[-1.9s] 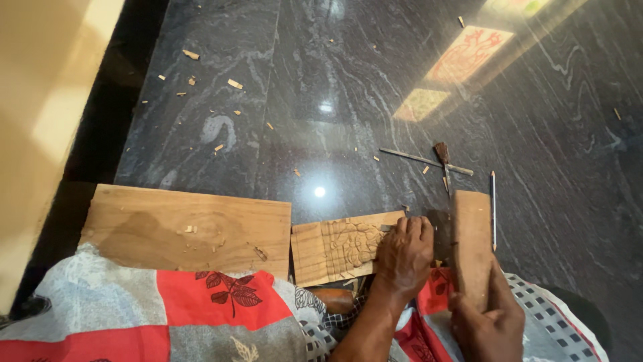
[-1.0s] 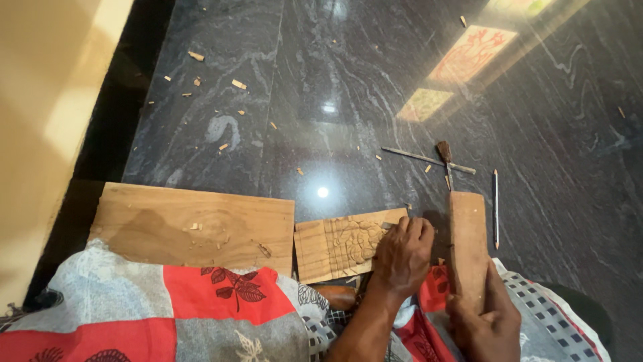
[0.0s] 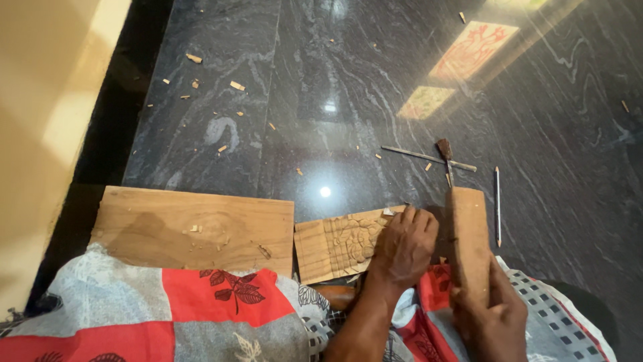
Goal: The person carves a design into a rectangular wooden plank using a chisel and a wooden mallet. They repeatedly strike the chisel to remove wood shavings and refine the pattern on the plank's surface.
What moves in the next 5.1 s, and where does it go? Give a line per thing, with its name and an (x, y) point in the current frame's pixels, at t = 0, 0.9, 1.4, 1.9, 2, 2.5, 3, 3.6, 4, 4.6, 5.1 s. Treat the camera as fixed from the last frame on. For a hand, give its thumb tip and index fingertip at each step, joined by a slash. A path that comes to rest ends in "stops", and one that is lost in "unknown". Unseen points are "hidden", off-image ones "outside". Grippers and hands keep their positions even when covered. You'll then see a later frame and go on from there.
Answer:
wooden block mallet: (471, 248) (477, 239) (458, 233) (472, 231) (471, 232) (472, 224) (468, 223) (459, 219) (460, 217) (442, 216) (454, 208)
left hand: (424, 239)/(431, 224) (419, 231)/(413, 204) (413, 224)/(412, 205) (423, 231)/(419, 203) (413, 223)/(413, 199) (412, 220)/(410, 197) (410, 217)/(409, 198) (407, 213)/(403, 192) (405, 217)/(401, 193) (401, 209)/(400, 200) (403, 211)/(398, 191)
right hand: (457, 290)/(475, 250) (460, 284)/(487, 241) (450, 282)/(477, 237) (458, 276)/(487, 233) (458, 277)/(484, 234) (452, 277)/(478, 226) (451, 267)/(479, 225) (448, 258)/(467, 217) (440, 262)/(459, 218) (441, 258)/(460, 217) (452, 252)/(469, 214)

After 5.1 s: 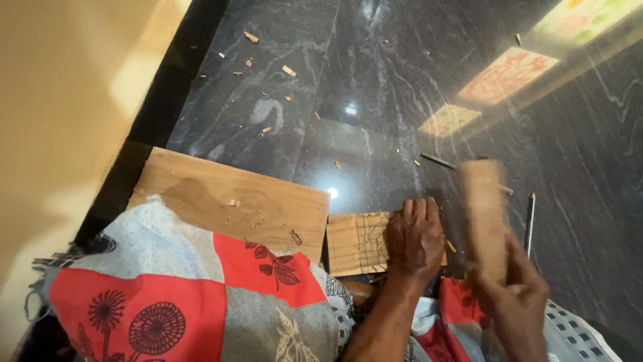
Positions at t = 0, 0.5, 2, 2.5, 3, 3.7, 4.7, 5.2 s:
wooden block mallet: (485, 224) (497, 224) (463, 232) (460, 241) (461, 244) (458, 247) (459, 251) (519, 246)
small steel chisel: hidden hidden hidden (441, 223) (369, 147) (397, 181) (377, 225) (385, 230)
left hand: (432, 220)/(430, 200) (435, 212)/(428, 200) (364, 188)/(369, 172) (428, 233)/(439, 218) (372, 153)/(380, 145) (398, 184)/(403, 178) (384, 229)/(396, 224) (389, 233)/(400, 230)
right hand: (478, 267)/(499, 232) (472, 266)/(504, 229) (458, 276)/(481, 237) (455, 273)/(464, 243) (457, 274)/(459, 247) (453, 275)/(459, 247) (455, 281)/(463, 249) (492, 308)/(564, 283)

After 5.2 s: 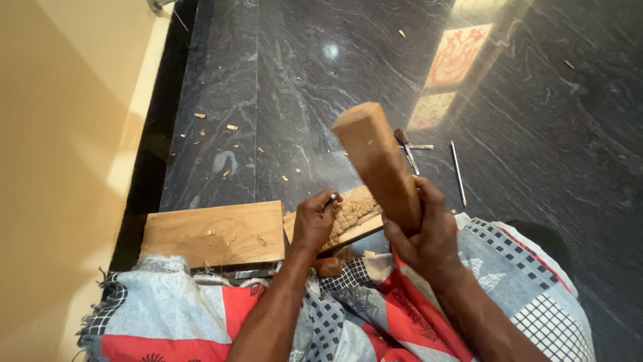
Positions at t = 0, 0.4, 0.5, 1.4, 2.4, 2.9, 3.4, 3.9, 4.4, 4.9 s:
wooden block mallet: (381, 168) (359, 193) (363, 197) (393, 176) (360, 187) (374, 179) (349, 184) (342, 193) (342, 202) (402, 174)
small steel chisel: (331, 201) (329, 204) (328, 200) (320, 195) (310, 196) (309, 193) (322, 200) (322, 209) (314, 199) (306, 190)
left hand: (334, 202)/(342, 197) (335, 204)/(338, 200) (328, 206)/(334, 200) (326, 196)/(333, 194) (319, 194)/(322, 189) (321, 194)/(325, 192) (329, 202)/(331, 197) (328, 203)/(328, 191) (331, 205)/(330, 198) (310, 190)/(310, 187)
right hand: (387, 218)/(415, 179) (384, 238)/(383, 190) (386, 237)/(390, 188) (397, 220)/(421, 174) (382, 224)/(384, 177) (394, 221)/(404, 175) (375, 226)/(376, 181) (374, 227)/(361, 188) (374, 232)/(366, 189) (407, 220)/(429, 175)

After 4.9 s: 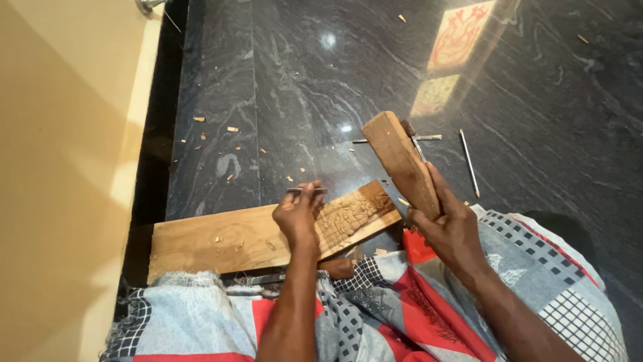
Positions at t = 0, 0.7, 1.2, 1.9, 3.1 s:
wooden block mallet: (403, 167) (390, 171) (347, 183) (380, 173) (372, 165)
small steel chisel: (306, 190) (315, 192) (325, 198) (309, 192) (313, 193)
left hand: (310, 190)/(310, 187) (328, 192)/(333, 187) (330, 202)/(332, 193) (320, 189)/(323, 186) (323, 190)/(327, 187)
right hand: (411, 214)/(431, 166) (403, 219)/(419, 166) (381, 216)/(371, 176) (399, 217)/(411, 167) (393, 207)/(404, 159)

